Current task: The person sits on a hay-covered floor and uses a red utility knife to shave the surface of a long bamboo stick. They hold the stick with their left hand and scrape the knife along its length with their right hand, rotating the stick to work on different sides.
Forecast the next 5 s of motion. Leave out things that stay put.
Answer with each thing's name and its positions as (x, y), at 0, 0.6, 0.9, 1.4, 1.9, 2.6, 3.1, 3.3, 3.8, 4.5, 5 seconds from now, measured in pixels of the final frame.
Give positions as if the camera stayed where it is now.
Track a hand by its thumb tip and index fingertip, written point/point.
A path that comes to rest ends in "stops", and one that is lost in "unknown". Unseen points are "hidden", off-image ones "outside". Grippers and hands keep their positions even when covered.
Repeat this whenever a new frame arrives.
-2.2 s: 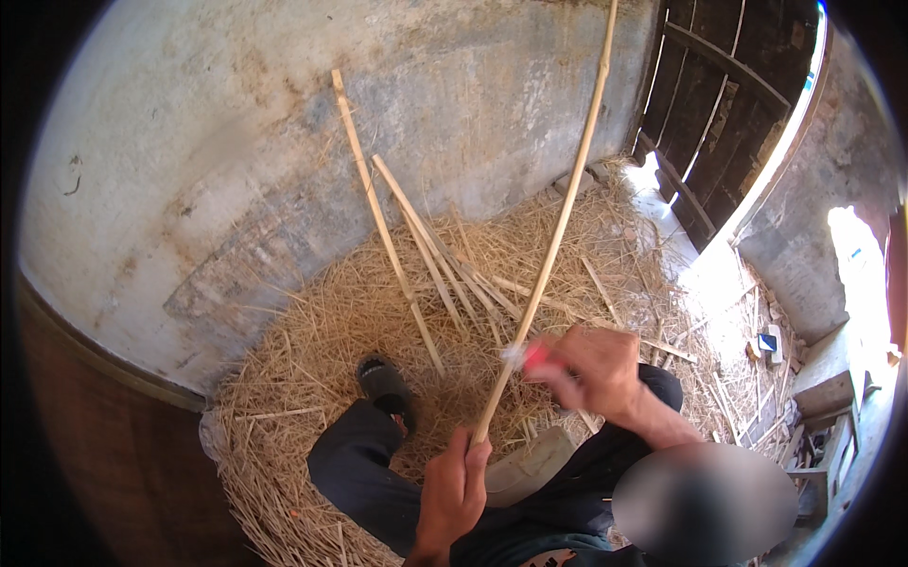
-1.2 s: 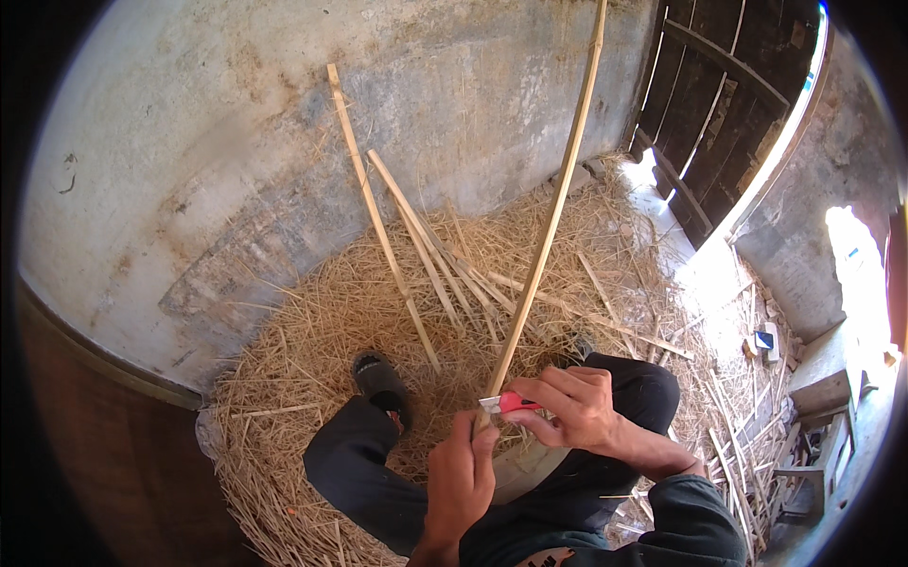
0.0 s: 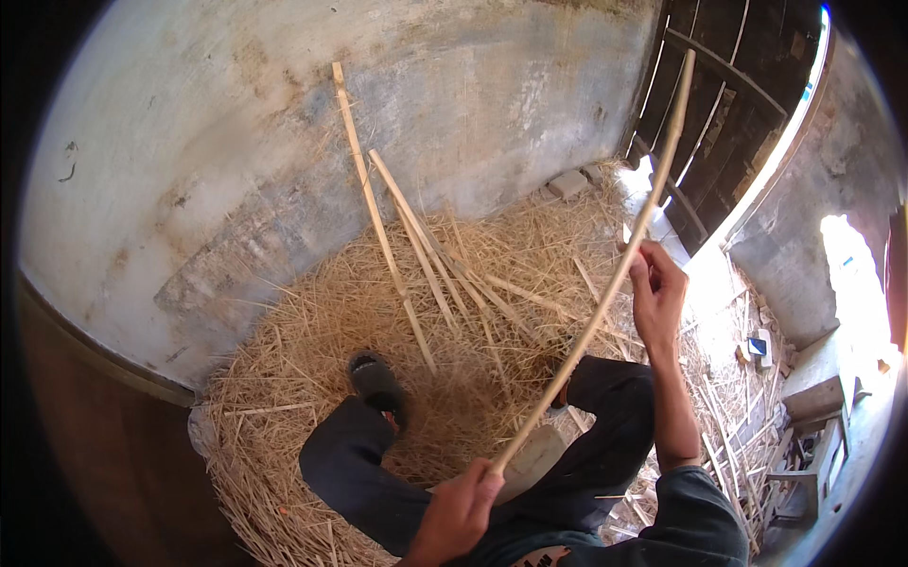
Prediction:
long split bamboo stick: (607, 301) (552, 249) (557, 248) (559, 250) (567, 300) (547, 316) (540, 315) (535, 315) (508, 325) (458, 292) (523, 260)
red utility knife: (634, 252) (534, 384) (527, 391) (534, 379) (622, 246) (641, 229) (634, 198) (623, 191) (591, 201) (582, 262) (568, 263)
left hand: (494, 472)/(495, 476) (469, 434)/(485, 455) (479, 434)/(485, 451) (479, 440)/(483, 451) (475, 469)/(478, 481) (450, 471)/(462, 501) (440, 466)/(458, 493) (441, 466)/(458, 488) (420, 473)/(434, 492) (408, 443)/(436, 467) (446, 429)/(468, 444)
right hand: (630, 251)/(625, 245) (520, 401)/(527, 370) (515, 408)/(524, 373) (521, 396)/(531, 363) (605, 255)/(608, 243) (655, 196)/(622, 213) (604, 198)/(612, 179) (597, 196)/(605, 184) (569, 208)/(568, 215) (576, 270)/(584, 265) (578, 221)/(558, 246)

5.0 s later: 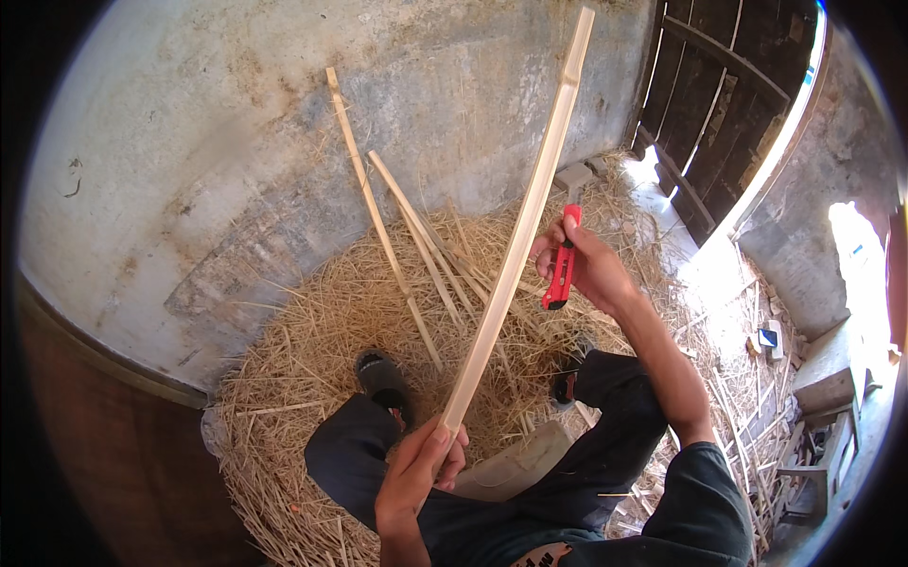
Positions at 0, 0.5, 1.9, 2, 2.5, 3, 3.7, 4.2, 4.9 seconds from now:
long split bamboo stick: (516, 255) (543, 253) (512, 207) (511, 208) (504, 211) (507, 210) (526, 258) (546, 294) (520, 286)
red utility knife: (563, 257) (574, 267) (496, 381) (491, 384) (488, 382) (490, 375) (546, 266) (604, 194) (599, 216)
left hand: (441, 424)/(464, 439) (466, 406)/(490, 408) (506, 410)/(484, 387) (505, 408)/(483, 382) (494, 387)/(478, 384) (474, 384)/(479, 387) (472, 419)/(477, 435) (478, 457)/(472, 464) (462, 439)/(461, 455)
right hand: (571, 214)/(552, 240) (534, 274)/(566, 261) (493, 397)/(499, 369) (490, 398)/(495, 370) (489, 395)/(493, 371) (493, 387)/(495, 359) (533, 278)/(545, 260) (592, 191)/(603, 191) (606, 196)/(587, 212)

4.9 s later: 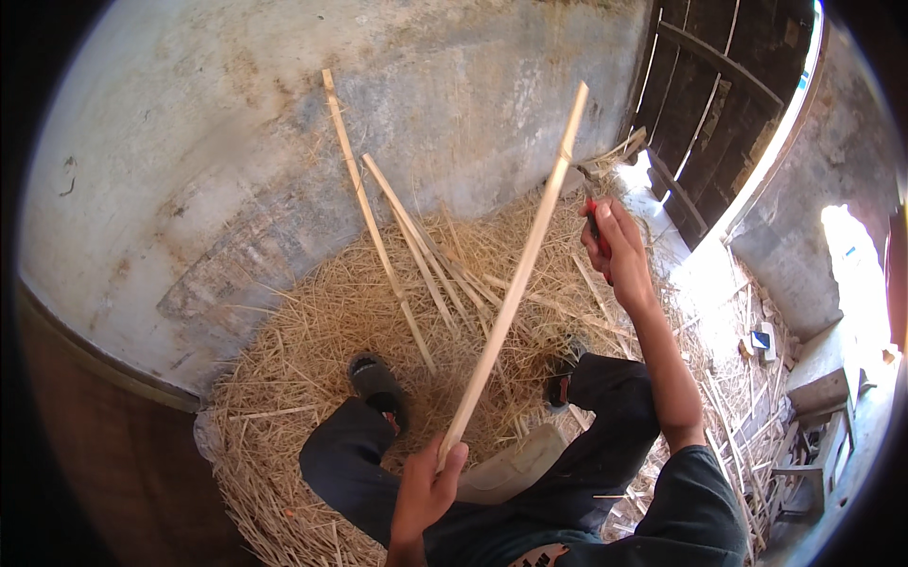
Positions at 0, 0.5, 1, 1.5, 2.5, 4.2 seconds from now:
long split bamboo stick: (516, 291) (508, 216) (514, 216) (522, 227) (532, 303) (494, 325)
red utility knife: (596, 221) (491, 360) (499, 349) (522, 309) (592, 203) (618, 227)
left hand: (459, 443)/(458, 459) (477, 392)/(472, 395) (479, 388)/(470, 397) (477, 398)/(472, 412) (469, 456)/(464, 465) (390, 446)/(389, 456)
right hand: (603, 202)/(584, 217) (491, 376)/(492, 348) (492, 365)/(498, 339) (514, 321)/(518, 299) (586, 201)/(589, 203) (601, 222)/(598, 236)

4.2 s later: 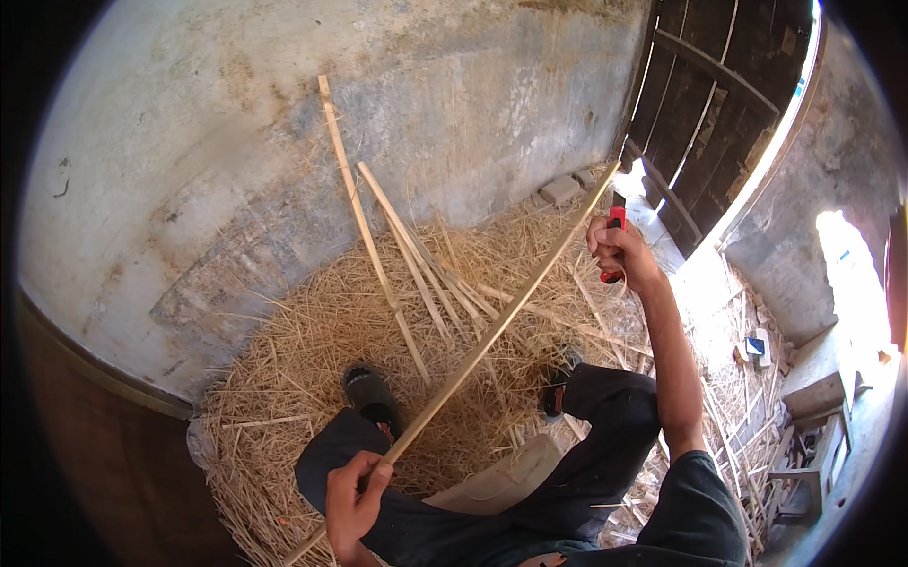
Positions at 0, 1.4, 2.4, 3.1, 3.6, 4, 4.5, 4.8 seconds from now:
long split bamboo stick: (490, 337) (532, 301) (498, 275) (498, 279) (500, 286) (495, 284) (510, 304) (515, 306)
red utility knife: (614, 238) (585, 283) (501, 376) (504, 368) (523, 357) (498, 382) (570, 253) (569, 275)
left hand: (386, 459)/(385, 469) (466, 424)/(474, 436) (454, 412)/(455, 421) (452, 426)/(449, 439) (449, 431)/(446, 442) (454, 424)/(449, 436) (458, 444)/(453, 457) (453, 447)/(454, 460)
right hand: (597, 233)/(594, 247) (547, 280)/(544, 289) (494, 394)/(499, 360) (501, 378)/(507, 356) (511, 371)/(515, 345) (490, 397)/(497, 364) (558, 264)/(562, 253) (557, 282)/(556, 268)

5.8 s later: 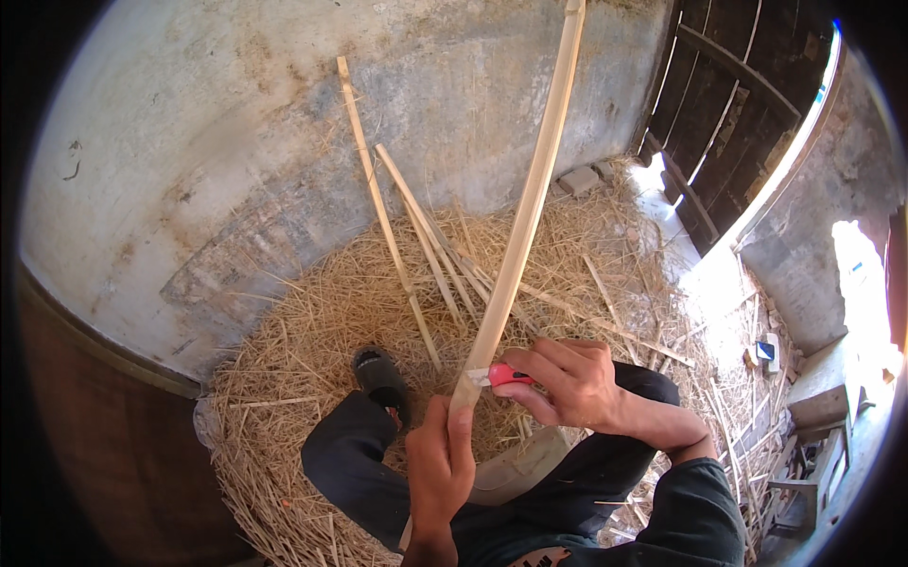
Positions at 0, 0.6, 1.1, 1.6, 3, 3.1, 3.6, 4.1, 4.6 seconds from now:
long split bamboo stick: (511, 272) (522, 292) (509, 302) (512, 276) (538, 308) (516, 300) (504, 280) (518, 298) (517, 305)
red utility knife: (506, 374) (557, 290) (604, 238) (502, 387) (624, 207) (587, 246) (503, 372) (553, 292) (595, 249)
left hand: (459, 404)/(464, 426) (457, 428)/(458, 447) (443, 454)/(440, 471) (458, 419)/(459, 440) (455, 465)/(450, 482) (451, 453)/(448, 472) (459, 424)/(455, 443) (466, 441)/(456, 462) (460, 456)/(444, 471)
right hand: (499, 390)/(509, 359) (543, 300)/(548, 279) (597, 244)/(595, 234) (496, 404)/(501, 371) (620, 208)/(617, 206) (581, 253)/(575, 242) (498, 387)/(503, 359) (542, 300)/(543, 282) (574, 251)/(579, 241)

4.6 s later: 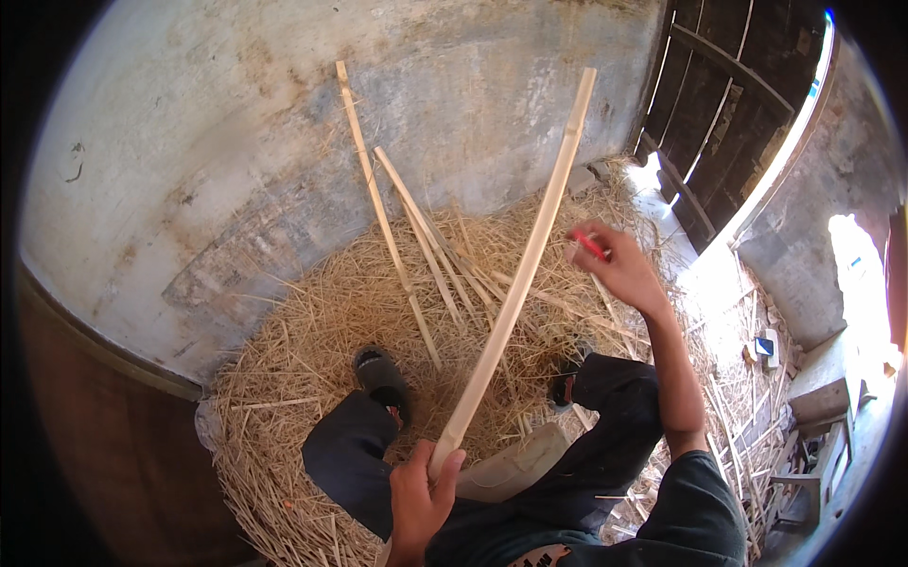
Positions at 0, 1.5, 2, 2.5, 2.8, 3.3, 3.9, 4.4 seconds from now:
long split bamboo stick: (515, 301) (459, 276) (471, 271) (509, 279) (478, 267) (456, 268) (458, 273) (456, 261)
red utility knife: (590, 245) (605, 286) (571, 301) (534, 332) (528, 355) (509, 359) (493, 285) (464, 354)
left hand: (460, 450)/(445, 465) (440, 401)/(436, 404) (449, 397)/(445, 399) (493, 396)/(469, 389) (491, 387)/(453, 366) (472, 383)/(441, 378) (454, 384)/(425, 379) (452, 382)/(426, 382)
right hand: (570, 247)/(575, 237) (597, 303)/(608, 287) (568, 309)/(564, 287) (536, 349)/(529, 328) (525, 374)/(518, 352) (507, 385)/(495, 362) (485, 300)/(485, 281) (459, 374)/(459, 340)

